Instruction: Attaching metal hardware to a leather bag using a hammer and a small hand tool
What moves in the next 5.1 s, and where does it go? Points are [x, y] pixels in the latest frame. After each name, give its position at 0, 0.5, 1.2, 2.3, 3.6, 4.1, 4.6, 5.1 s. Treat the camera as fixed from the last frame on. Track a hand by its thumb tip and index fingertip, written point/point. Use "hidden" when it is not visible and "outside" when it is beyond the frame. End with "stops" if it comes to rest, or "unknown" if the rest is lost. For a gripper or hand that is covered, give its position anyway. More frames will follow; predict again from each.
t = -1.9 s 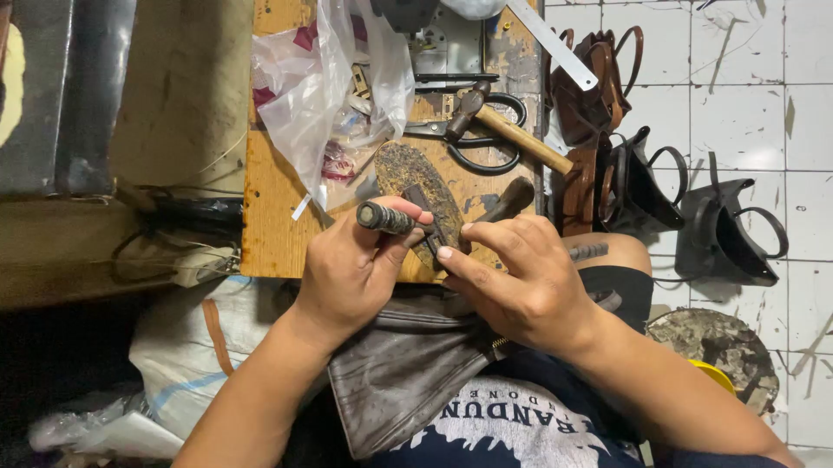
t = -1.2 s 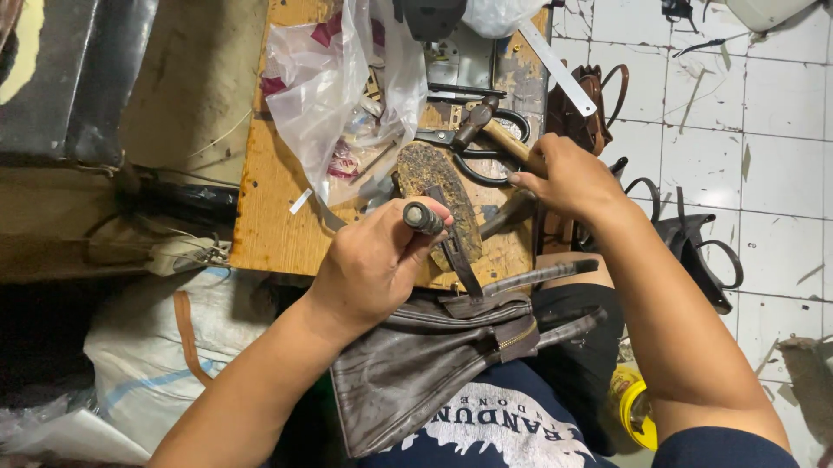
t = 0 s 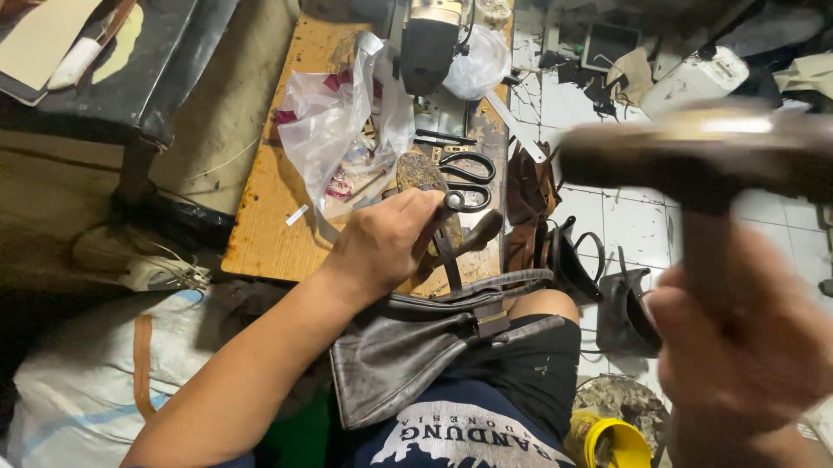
wooden-handled ball-peen hammer: [705, 214] [541, 207] [540, 207] [509, 203] [483, 192] stops
metal hole punch: [450, 203] [452, 205] [456, 204] [433, 198] [415, 222] stops
left hand: [436, 223]/[442, 202] [441, 215]/[443, 203] [441, 219]/[444, 207] [450, 215]/[426, 208] [438, 235]/[441, 219] stops
right hand: [661, 283]/[694, 234] [561, 275]/[589, 215] [568, 272]/[586, 209] [463, 268]/[485, 249] [440, 265]/[462, 245] stops

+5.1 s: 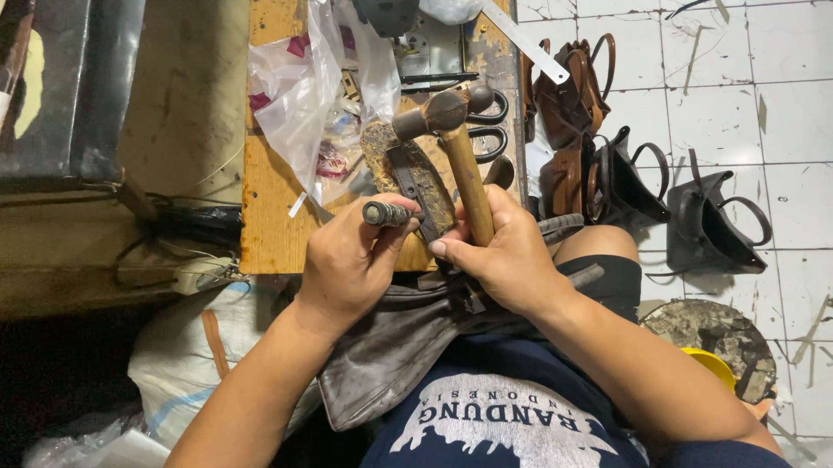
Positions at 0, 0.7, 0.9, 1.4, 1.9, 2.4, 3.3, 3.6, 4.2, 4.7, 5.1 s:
wooden-handled ball-peen hammer: [459, 153] [497, 146] [561, 167] [761, 198] [567, 209] [504, 221] [605, 129] [514, 102] [471, 133] stops
metal hole punch: [388, 214] [399, 228] [405, 230] [396, 239] [396, 234] [387, 234] [394, 231] [392, 218] [400, 205] [403, 211] [475, 45]
left hand: [416, 219]/[415, 208] [418, 220]/[424, 209] [422, 228]/[417, 212] [414, 228]/[413, 213] [411, 226]/[417, 204] [413, 222]/[412, 206] [408, 224]/[412, 200] [421, 221]/[408, 206] [424, 215]/[415, 201] [421, 221]/[405, 222] [423, 228]/[407, 211]
right hand: [437, 246]/[458, 216] [476, 209]/[488, 200] [550, 234]/[556, 209] [709, 326]/[737, 225] [576, 306]/[591, 227] [529, 291]/[516, 226] [609, 223]/[618, 151] [539, 124]/[541, 122] [468, 180]/[452, 123] [401, 223]/[393, 198] [505, 49]/[518, 31]

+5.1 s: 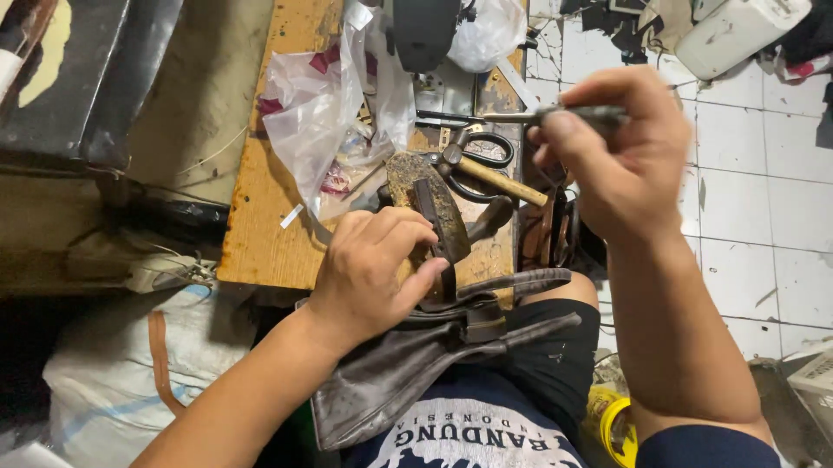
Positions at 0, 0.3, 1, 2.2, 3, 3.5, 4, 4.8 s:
metal hole punch: [560, 117] [479, 125] [433, 127] [452, 124] stops
dark brown leather bag: [401, 368] [405, 373] [407, 408] [381, 438] hidden hidden hidden [344, 414]
left hand: [442, 262]/[430, 244] [446, 273]/[428, 252] [463, 371]/[424, 351] outside unknown
right hand: [554, 114]/[570, 102] [487, 138]/[481, 125] [478, 132]/[444, 125] [430, 428]/[423, 411] outside outside outside unknown

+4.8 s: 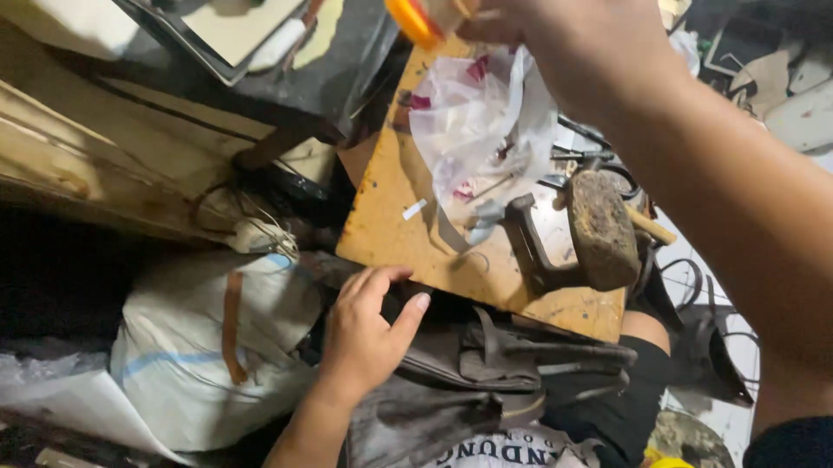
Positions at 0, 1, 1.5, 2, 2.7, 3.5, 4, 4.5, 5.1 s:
clear plastic cap: hidden [462, 260] [453, 253] [455, 263] [462, 264] hidden hidden [502, 269] [502, 269]
red screwdriver handle: hidden hidden hidden hidden hidden [459, 259] [457, 261] [485, 256] [505, 313]
left hand: [424, 300]/[414, 280] [463, 286]/[463, 246] [449, 281]/[456, 248] [453, 285]/[453, 257] [463, 286]/[455, 256] [463, 285]/[452, 250] [464, 287]/[452, 249] [470, 286]/[454, 248] [470, 279]/[459, 244]

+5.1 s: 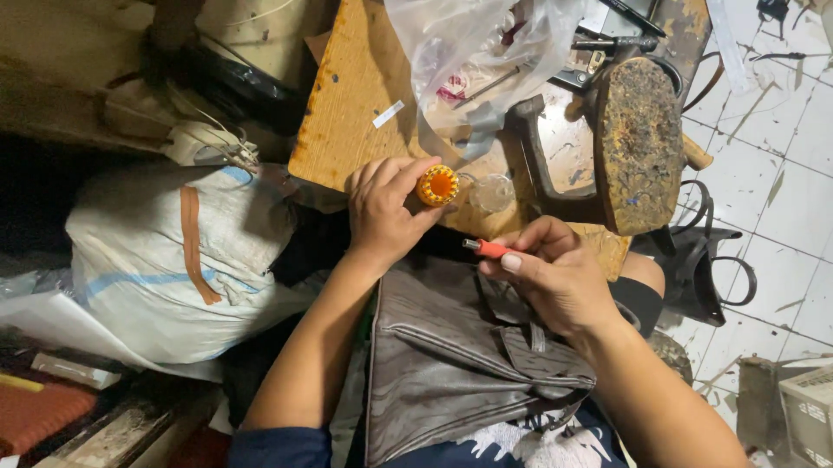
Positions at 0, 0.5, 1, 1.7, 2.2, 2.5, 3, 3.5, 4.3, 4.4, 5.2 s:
red screwdriver handle: [489, 248] [505, 232] [504, 243] [501, 247] [509, 242] [517, 242] [486, 224] [472, 224] [481, 227] [486, 232] [482, 247]
right hand: [507, 258]/[520, 245] [510, 255]/[502, 221] [501, 262]/[504, 231] [498, 265]/[502, 234] [493, 261]/[495, 234] [484, 244]/[484, 237] [470, 211]/[464, 202] [463, 210]/[457, 202] [466, 209]/[466, 207] [468, 215]/[468, 211] [467, 229]/[462, 225]

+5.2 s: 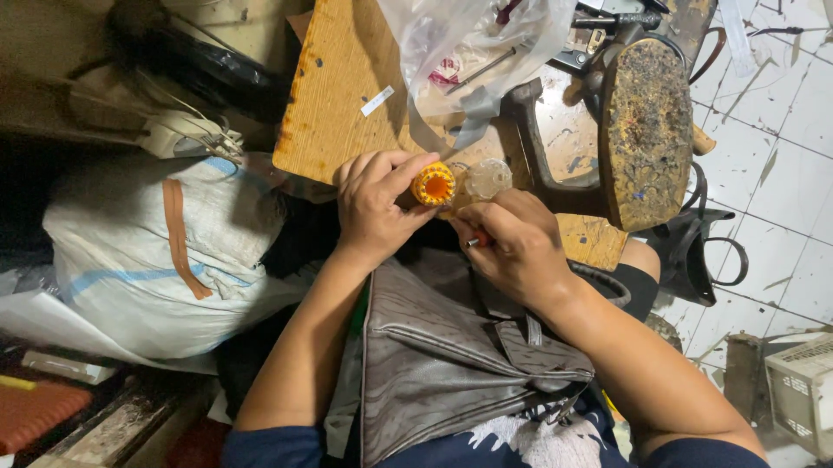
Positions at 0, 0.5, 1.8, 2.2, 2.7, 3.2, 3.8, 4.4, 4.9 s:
red screwdriver handle: [480, 239] [478, 241] [482, 243] [475, 246] [473, 252] [486, 242] [487, 234] [479, 216] [479, 219]
right hand: [465, 221]/[460, 217] [459, 223]/[459, 218] [458, 226]/[451, 199] [453, 230]/[445, 201] [451, 232]/[440, 205] [461, 228]/[457, 197] [453, 217]/[447, 193] [449, 197]/[449, 183] [453, 199]/[452, 182]

